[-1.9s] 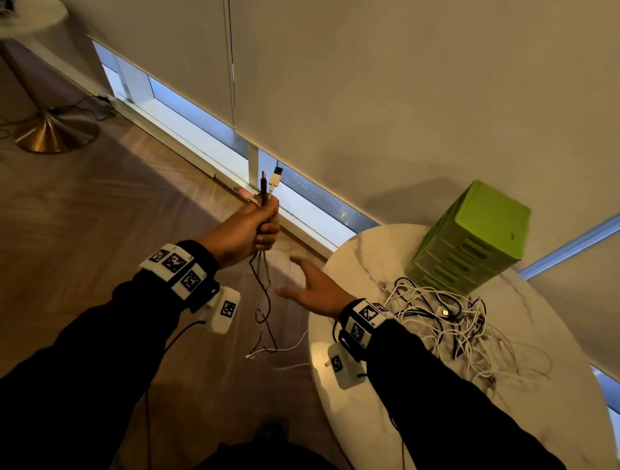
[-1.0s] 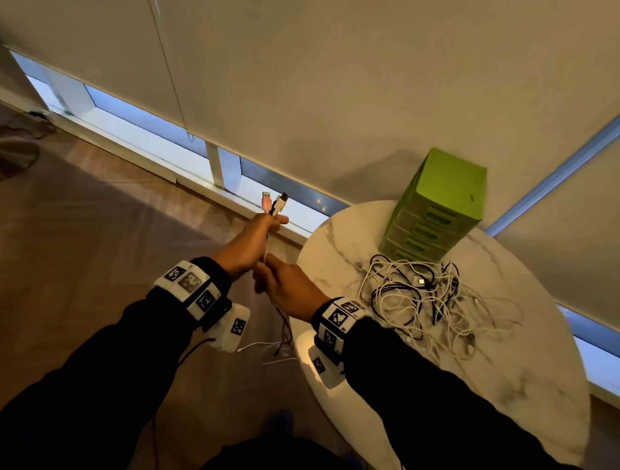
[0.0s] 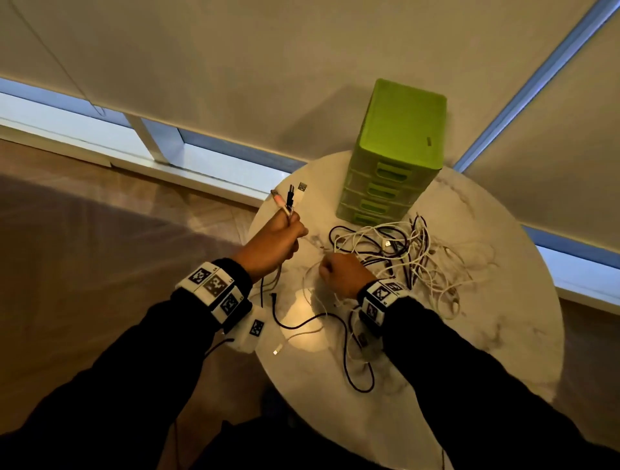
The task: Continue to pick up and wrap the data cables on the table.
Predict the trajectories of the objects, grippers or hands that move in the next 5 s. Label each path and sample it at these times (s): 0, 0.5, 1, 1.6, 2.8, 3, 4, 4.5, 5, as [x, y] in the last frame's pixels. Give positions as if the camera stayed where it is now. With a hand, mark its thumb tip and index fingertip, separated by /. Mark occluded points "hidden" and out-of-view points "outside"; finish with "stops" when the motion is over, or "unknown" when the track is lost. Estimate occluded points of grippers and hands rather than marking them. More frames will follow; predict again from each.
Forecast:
bundle of data cables: [288, 213] [282, 228] [271, 239] [314, 238] [291, 215] [249, 191] [280, 180] [321, 217] [318, 194]
gray-brown data cable: [308, 279] [308, 279] [329, 262] [342, 241] [309, 263] [304, 265] [327, 266] [352, 244] [347, 264]
left hand: [303, 229]/[292, 225] [297, 238]/[287, 239] [286, 250]/[276, 251] [340, 238]/[335, 253] [292, 206]/[309, 236] [239, 168]/[263, 203] [276, 160]/[291, 199] [335, 209]/[347, 241] [322, 180]/[334, 212]
right hand: [320, 269]/[323, 272] [338, 272]/[347, 260] [340, 265]/[346, 260] [342, 239]/[340, 243] [321, 261]/[318, 286] [338, 273]/[338, 302] [354, 285]/[360, 308] [371, 230]/[365, 244] [353, 278]/[358, 295]

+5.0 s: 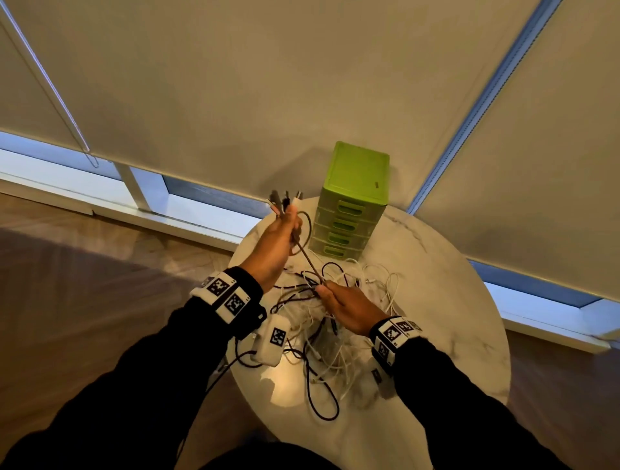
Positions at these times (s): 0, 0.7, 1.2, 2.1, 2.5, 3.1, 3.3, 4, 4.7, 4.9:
bundle of data cables: [288, 213] [234, 199] [86, 227] [16, 278] outside [58, 262] [105, 237] [150, 246] [177, 247] [205, 248]
gray-brown data cable: [310, 264] [278, 250] [157, 225] [79, 321] [119, 288] [71, 275] [101, 226] hidden hidden hidden
tangle of white and black cables: [325, 320] [325, 320] [325, 320] [325, 320] [325, 320] [325, 320] [325, 320] [325, 320] [325, 320] [327, 306]
left hand: [291, 203]/[300, 226] [246, 187]/[260, 196] [89, 207]/[114, 216] [13, 253]/[46, 266] [6, 248]/[37, 266] [30, 242]/[83, 253] [138, 313]/[157, 299] [160, 236]/[191, 235] [188, 239]/[189, 269] [215, 241]/[215, 269]
right hand: [319, 288]/[324, 303] [322, 273]/[310, 265] [183, 227]/[171, 229] [76, 319]/[85, 327] [136, 296]/[139, 305] [80, 281]/[75, 299] [100, 251]/[113, 258] [158, 310]/[146, 270] [257, 342]/[260, 314] [296, 338]/[300, 330]

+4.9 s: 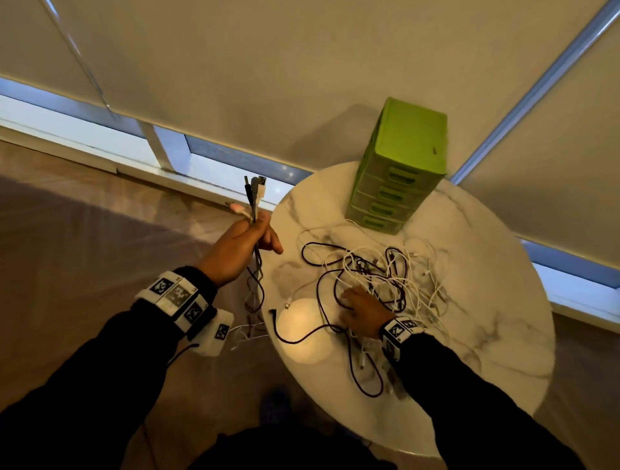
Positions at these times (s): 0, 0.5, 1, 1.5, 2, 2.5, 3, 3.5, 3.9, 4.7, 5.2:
bundle of data cables: [255, 218] [319, 212] [347, 231] [368, 227] [397, 208] [396, 213] [376, 186] [384, 185] [393, 185] [406, 201] [321, 119]
white USB cable: hidden hidden [377, 270] [439, 213] [421, 229] [423, 229] [399, 247] [427, 225] [405, 232] [417, 210] [393, 230]
tangle of white and black cables: [378, 283] [380, 291] [382, 297] [389, 299] stops
left hand: [266, 211]/[266, 241] [328, 214]/[319, 238] [357, 236]/[346, 260] [378, 230]/[371, 253] [423, 217]/[416, 227] [432, 218]/[413, 225] [386, 182]/[398, 211] [394, 185]/[395, 215] [400, 181]/[412, 206] [423, 200]/[414, 230] [336, 114]/[344, 144]
right hand: [339, 312]/[340, 303] [381, 270]/[379, 275] [375, 271]/[376, 267] [460, 186]/[457, 178] [421, 236]/[424, 234] [426, 241]/[413, 253] [405, 263]/[399, 288] [442, 235]/[434, 257] [412, 245]/[401, 276] [421, 228]/[400, 229] [424, 280]/[425, 304]

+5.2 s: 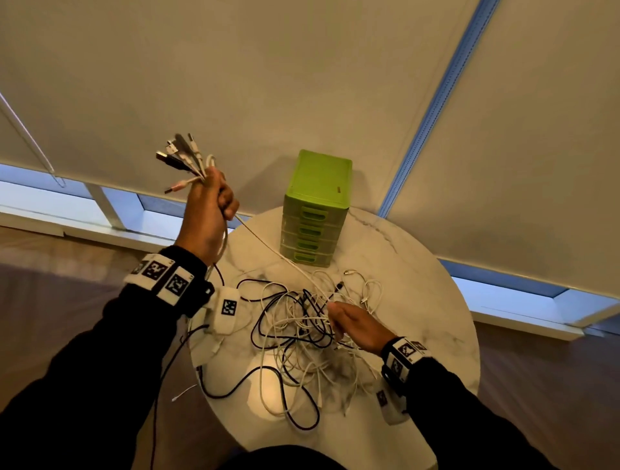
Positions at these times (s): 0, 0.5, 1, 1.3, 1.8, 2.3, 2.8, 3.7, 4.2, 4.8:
bundle of data cables: [200, 172] [227, 218] [36, 258] outside outside outside outside [81, 229] [97, 262] [183, 276]
white USB cable: [286, 260] [281, 247] [73, 282] [64, 284] [35, 299] [51, 258] [18, 338] [40, 294] hidden hidden
left hand: [215, 168]/[223, 190] [239, 218]/[250, 233] [66, 236]/[82, 245] [14, 247]/[38, 269] outside/[2, 264] outside outside [54, 309]/[54, 320] [81, 300]/[105, 281] [183, 278]/[174, 309]
right hand: [328, 303]/[335, 326] [299, 263]/[290, 254] [119, 326]/[115, 287] [78, 296]/[80, 302] [77, 341]/[95, 287] [74, 267]/[78, 276] [47, 346]/[63, 282] [9, 251]/[28, 256] [94, 292]/[95, 281] [175, 317]/[193, 321]

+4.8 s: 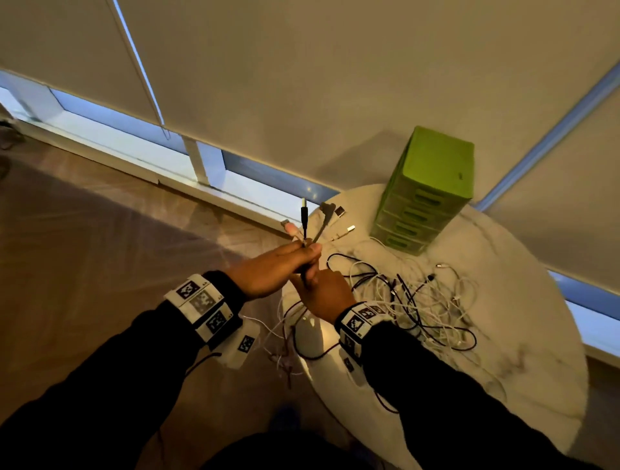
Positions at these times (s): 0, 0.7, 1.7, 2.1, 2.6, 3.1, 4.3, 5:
bundle of data cables: [309, 242] [384, 246] [407, 250] [426, 238] [405, 226] [355, 201] [386, 185] [424, 210]
white USB cable: hidden [423, 276] [471, 235] [441, 241] [415, 269] [419, 249] [435, 251] [433, 267]
left hand: [324, 246]/[314, 275] [397, 250]/[396, 255] [431, 259]/[421, 256] [450, 234]/[441, 240] [420, 221]/[426, 248] [385, 209]/[371, 219] [398, 184]/[397, 203] [431, 216]/[435, 235]
right hand: [289, 279]/[301, 286] [424, 282]/[416, 279] [481, 220]/[473, 222] [445, 247]/[443, 248] [420, 277]/[412, 300] [461, 257]/[453, 272] [462, 266]/[462, 287] [429, 285]/[431, 309]

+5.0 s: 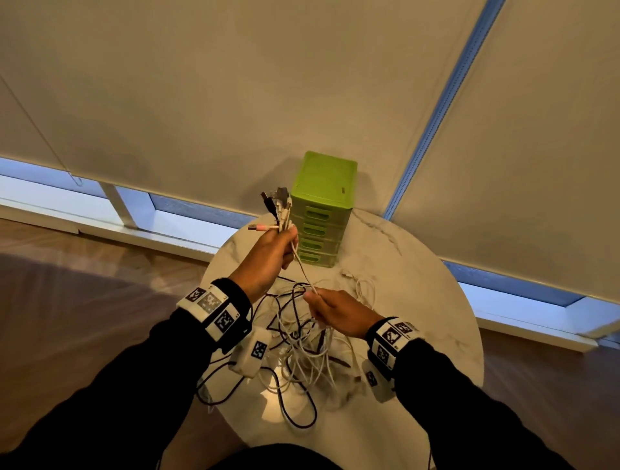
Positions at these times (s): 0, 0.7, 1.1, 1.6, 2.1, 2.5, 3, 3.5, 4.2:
bundle of data cables: [283, 223] [225, 203] [236, 217] [44, 267] outside outside outside outside [57, 283]
white USB cable: [304, 273] [310, 239] [269, 247] [100, 299] [39, 295] outside [19, 315] [4, 347] hidden
left hand: [292, 228]/[295, 244] [238, 199]/[242, 220] [260, 213]/[253, 230] [88, 247]/[77, 267] [13, 271]/[8, 290] outside outside outside [74, 277]/[88, 272]
right hand: [305, 291]/[315, 314] [361, 253]/[362, 271] [295, 260]/[287, 261] [176, 303]/[172, 305] [47, 307]/[41, 312] [127, 334]/[132, 307] [47, 324]/[51, 329] [82, 365]/[96, 308] [44, 305]/[43, 320]

